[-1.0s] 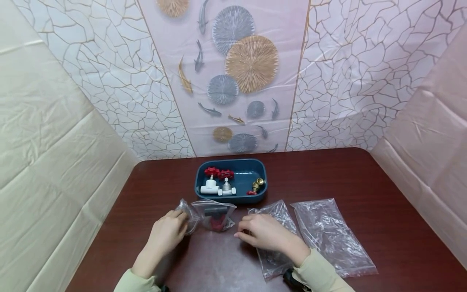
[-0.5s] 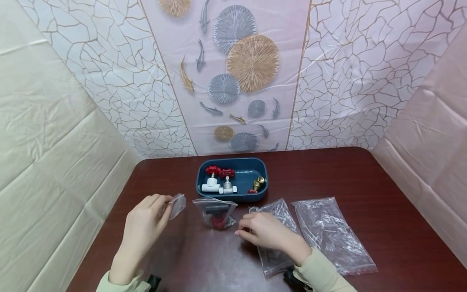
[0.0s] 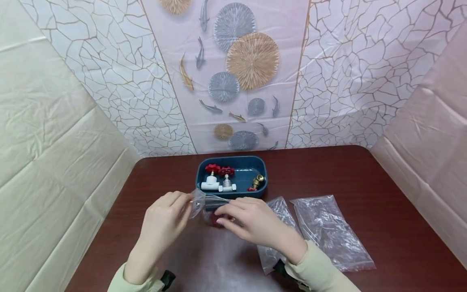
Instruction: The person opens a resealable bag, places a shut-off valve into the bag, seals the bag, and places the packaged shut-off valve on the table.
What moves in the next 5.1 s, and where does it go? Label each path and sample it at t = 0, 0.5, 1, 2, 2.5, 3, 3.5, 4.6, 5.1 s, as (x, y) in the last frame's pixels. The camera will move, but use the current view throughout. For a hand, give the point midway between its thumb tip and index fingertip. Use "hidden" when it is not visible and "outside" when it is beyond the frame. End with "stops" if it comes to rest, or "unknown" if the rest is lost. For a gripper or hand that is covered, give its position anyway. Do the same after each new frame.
small clear zip bag: (197, 204) (202, 207) (197, 206) (201, 219) (205, 220) (207, 220) (205, 219) (181, 215) (186, 219)
brass valve with red handwheel: (257, 182) (257, 182) (257, 182) (257, 182) (253, 185) (244, 185) (243, 182) stops
left hand: (197, 199) (201, 200) (185, 206) (195, 217) (201, 221) (202, 220) (200, 219) (175, 212) (182, 215)
right hand: (222, 218) (216, 220) (216, 223) (251, 171) (260, 180) (252, 182) (251, 181) (253, 183) (244, 181)

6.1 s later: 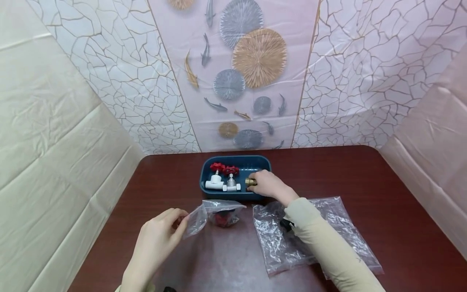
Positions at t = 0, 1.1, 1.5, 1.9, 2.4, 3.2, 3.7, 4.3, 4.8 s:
small clear zip bag: (195, 221) (238, 235) (238, 245) (234, 241) (234, 232) (238, 240) (240, 238) (243, 243) (245, 242)
brass valve with red handwheel: (250, 182) (248, 203) (239, 228) (236, 234) (238, 238) (242, 243) (240, 238) (243, 245) (245, 244)
left hand: (193, 219) (237, 227) (234, 226) (235, 220) (238, 221) (247, 228) stops
right hand: (253, 187) (252, 204) (245, 229) (243, 236) (242, 237) (243, 243) (251, 233) (254, 228) (257, 224)

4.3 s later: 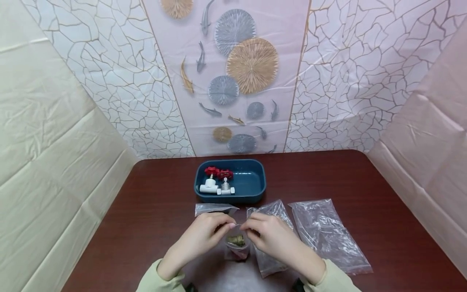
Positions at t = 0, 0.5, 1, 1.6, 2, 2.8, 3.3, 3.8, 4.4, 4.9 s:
left hand: (240, 224) (239, 227) (241, 247) (241, 241) (230, 233) (222, 233) (219, 233) (218, 232) (220, 231) (221, 231)

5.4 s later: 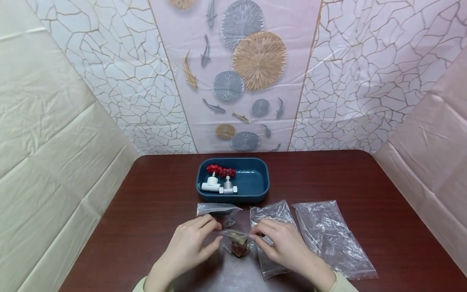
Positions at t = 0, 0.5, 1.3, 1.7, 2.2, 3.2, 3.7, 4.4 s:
left hand: (227, 232) (249, 234) (248, 239) (248, 239) (247, 241) (241, 243) (237, 242) (231, 241)
right hand: (255, 235) (253, 237) (251, 240) (251, 241) (256, 247) (258, 250) (260, 250) (262, 249)

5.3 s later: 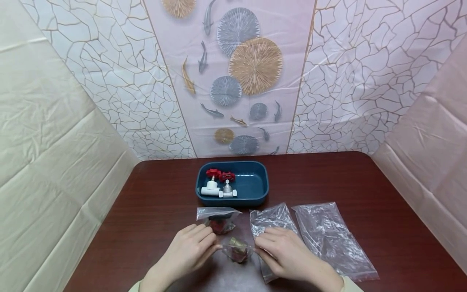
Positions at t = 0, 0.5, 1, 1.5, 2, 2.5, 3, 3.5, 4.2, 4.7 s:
small clear zip bag: (237, 250) (219, 250) (186, 229) (187, 222) (177, 218) stops
brass valve with red handwheel: (238, 250) (220, 251) (187, 230) (185, 223) (184, 222) stops
medium clear zip bag: (277, 221) (277, 221) (277, 221) (277, 221) (277, 221) (272, 239) (270, 239) (266, 240) (255, 223) (257, 218)
left hand: (223, 243) (205, 236) (177, 213) (184, 210) (226, 211) (268, 266) (266, 276) (261, 270) (258, 226) (259, 219)
right hand: (263, 250) (242, 242) (206, 215) (213, 210) (271, 210) (286, 259) (285, 265) (278, 263) (267, 228) (264, 232)

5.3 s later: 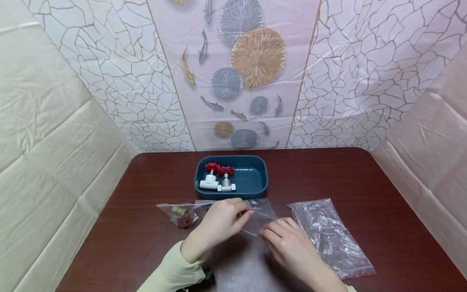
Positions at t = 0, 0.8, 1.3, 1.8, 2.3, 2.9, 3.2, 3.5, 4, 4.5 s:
medium clear zip bag: (259, 216) (262, 217) (253, 215) (250, 213) (249, 221) (244, 221) (247, 221) (248, 224) (247, 230) (249, 231)
left hand: (257, 210) (247, 196) (248, 201) (244, 202) (246, 206) (245, 206) (247, 208) (248, 209) (249, 210) (250, 212)
right hand: (265, 233) (270, 247) (264, 236) (259, 235) (269, 189) (225, 169) (214, 170) (210, 180) (211, 185) (211, 186)

